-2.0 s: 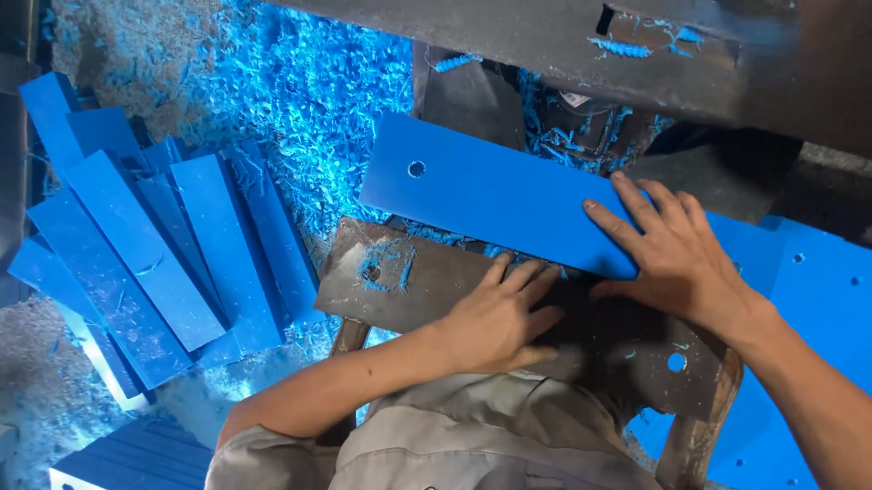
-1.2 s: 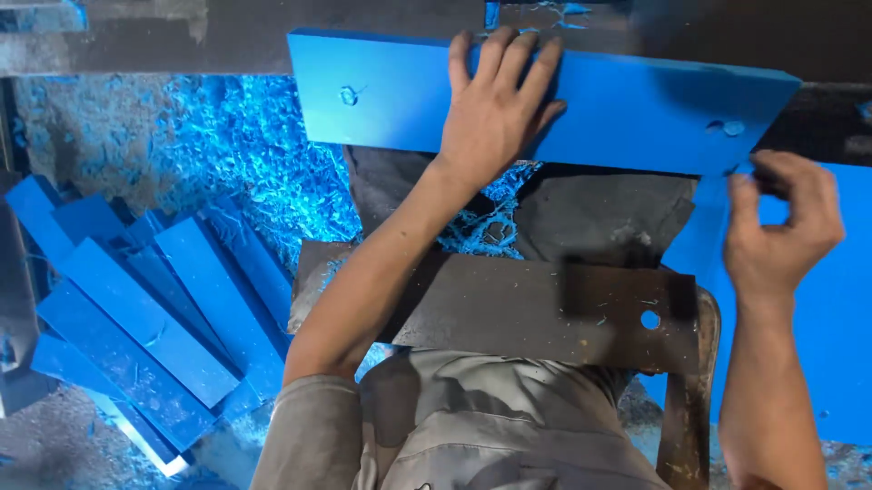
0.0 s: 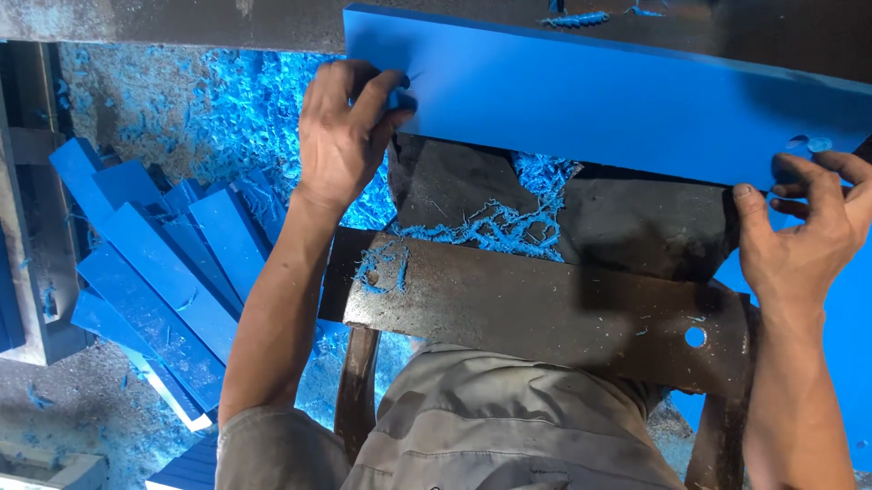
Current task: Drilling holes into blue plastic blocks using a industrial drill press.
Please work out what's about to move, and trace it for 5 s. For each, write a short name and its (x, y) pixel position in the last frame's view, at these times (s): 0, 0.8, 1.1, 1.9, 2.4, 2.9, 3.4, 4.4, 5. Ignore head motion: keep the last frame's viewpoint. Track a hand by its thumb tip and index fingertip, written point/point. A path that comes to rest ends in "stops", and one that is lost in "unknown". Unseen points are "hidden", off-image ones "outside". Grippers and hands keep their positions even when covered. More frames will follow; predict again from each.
blue plastic block: (599, 98) (595, 123) (575, 121) (584, 130) (596, 134) (863, 274) outside (746, 326) (745, 315)
left hand: (411, 121)/(396, 75) (404, 94)/(388, 96) (333, 62)/(332, 67) (482, 175)/(506, 118) (559, 153)/(667, 113) (696, 305)/outside outside (449, 228)/(457, 174) (452, 230)/(457, 178)
right hand: (750, 210)/(778, 188) (746, 210)/(850, 168) (730, 205)/(823, 161) (767, 174)/(799, 190) (649, 261)/(670, 248) (665, 324)/(707, 254) outside (690, 320)/(768, 309) (691, 307)/(767, 298)

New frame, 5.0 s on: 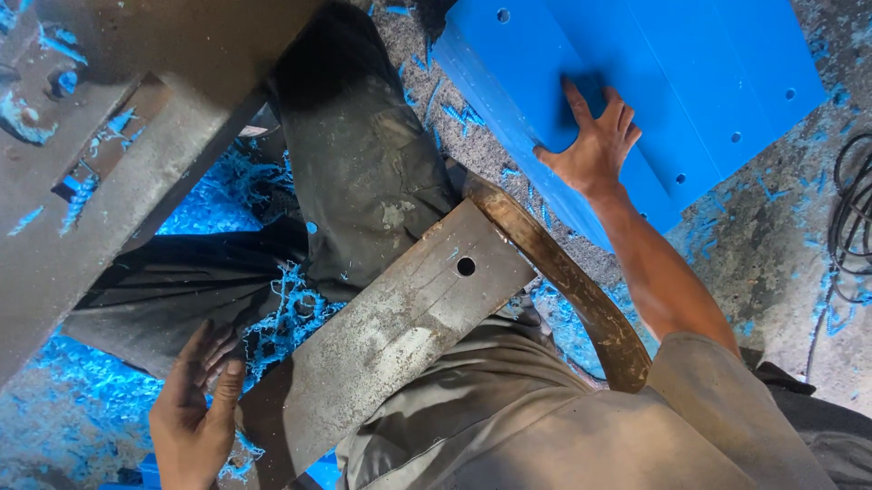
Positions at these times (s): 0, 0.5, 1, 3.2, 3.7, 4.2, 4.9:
blue plastic block: (572, 116) (556, 108) (526, 109) hidden hidden hidden hidden
blue plastic block: hidden hidden hidden outside outside (312, 457) outside
left hand: (238, 366)/(208, 326) (238, 366)/(207, 328) (142, 442)/(111, 422) (335, 453)/outside (322, 482)/(312, 474) (353, 472)/(345, 440) outside/(291, 458)
right hand: (537, 154)/(566, 87) (537, 150)/(565, 80) (535, 147)/(566, 61) unknown

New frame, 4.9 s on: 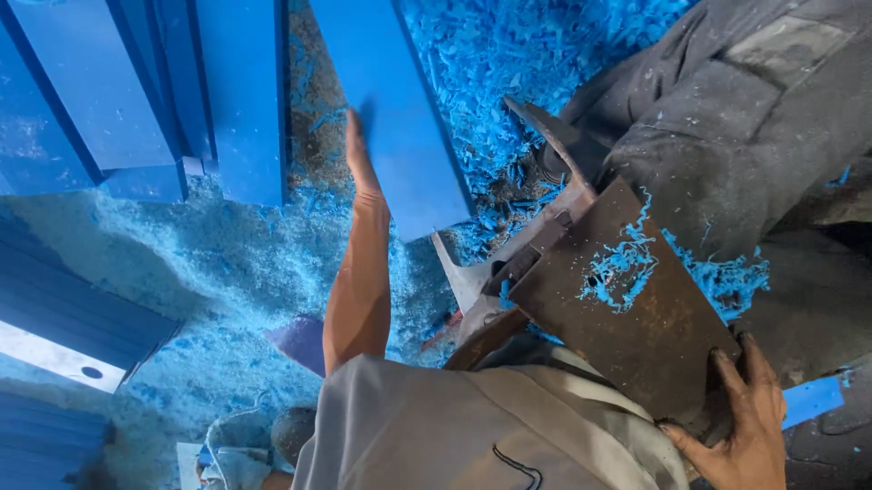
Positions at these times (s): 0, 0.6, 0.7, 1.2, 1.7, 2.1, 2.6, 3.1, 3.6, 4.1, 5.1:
blue plastic block: (388, 95) (408, 126) (418, 112) (335, 80) outside outside (864, 326) (748, 282) (801, 230) hidden hidden
metal template plate with two holes: (681, 347) (677, 364) (680, 367) (766, 421) outside outside (851, 463) outside (849, 367) (819, 313) (726, 289)
left hand: (365, 112)/(398, 96) (353, 165)/(426, 102) (356, 146)/(449, 96) (310, 181)/(352, 146) (522, 367)/(561, 205) (748, 410)/outside (783, 332)/outside (800, 482)/(863, 459) (718, 214)/(804, 120) (746, 93)/(711, 96) (735, 146)/(711, 122)
right hand: (660, 427)/(722, 354) (663, 433)/(719, 349) (677, 438)/(730, 349) outside/(859, 459) outside outside outside outside (826, 452)/outside (815, 370)/outside (807, 416)/(803, 405)

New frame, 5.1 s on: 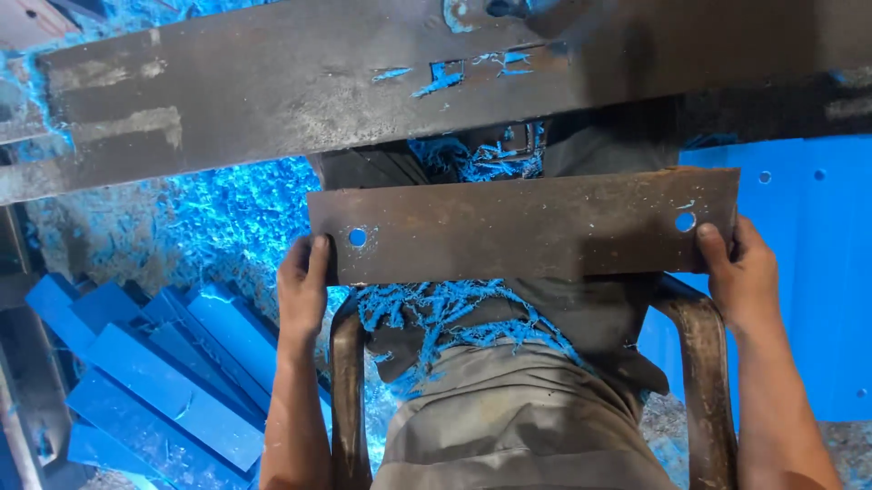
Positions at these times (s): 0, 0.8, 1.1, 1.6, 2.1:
metal template plate with two holes: (525, 227) (520, 236) (517, 233) (409, 137) (393, 121)
left hand: (321, 240)/(318, 234) (399, 212)/(367, 170) (328, 249)/(324, 237) (176, 180)/(194, 209) (212, 177)/(129, 187)
right hand: (705, 228)/(712, 214) (697, 244)/(699, 228) (698, 245)/(698, 242) (616, 159)/(629, 114) (588, 154)/(612, 122)

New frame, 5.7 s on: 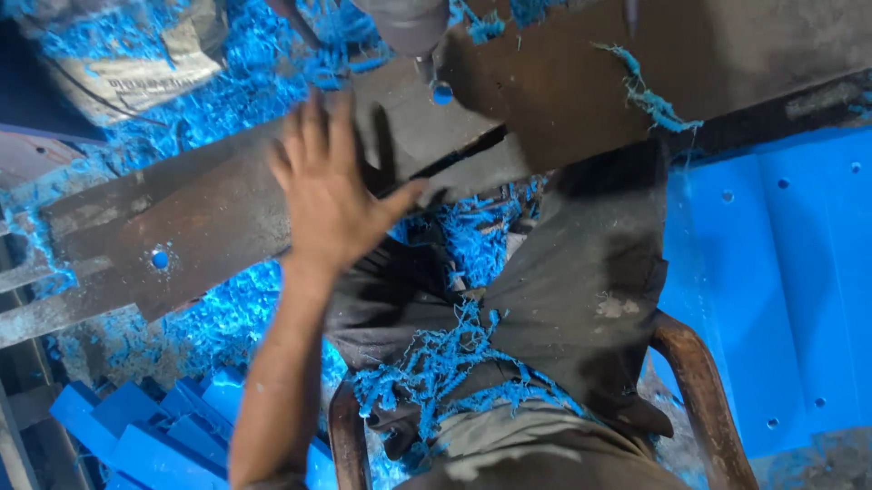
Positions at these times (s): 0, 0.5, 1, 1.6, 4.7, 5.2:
drill press feed handle: (632, 16) hidden hidden (699, 64) hidden hidden
left hand: (414, 182)/(343, 84) (378, 198)/(349, 66) (373, 198)/(346, 66) (374, 196)/(348, 72) (325, 109)/(296, 140) (323, 110)/(297, 140)

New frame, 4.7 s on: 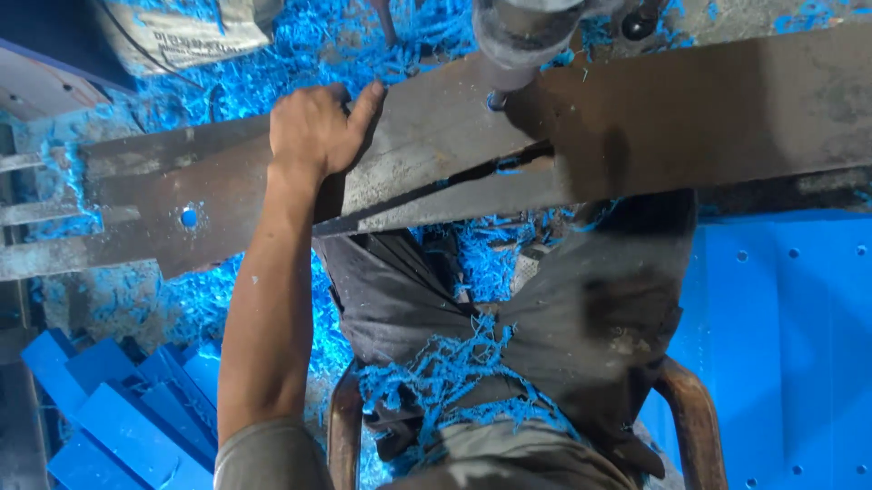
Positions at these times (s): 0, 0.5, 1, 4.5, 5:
metal template plate with two holes: (347, 159) (345, 157) (347, 157) (324, 161) (323, 156)
left hand: (380, 88)/(341, 114) (378, 89)/(342, 114) (373, 78)/(344, 105) (371, 67)/(340, 101) (379, 62)/(339, 95)

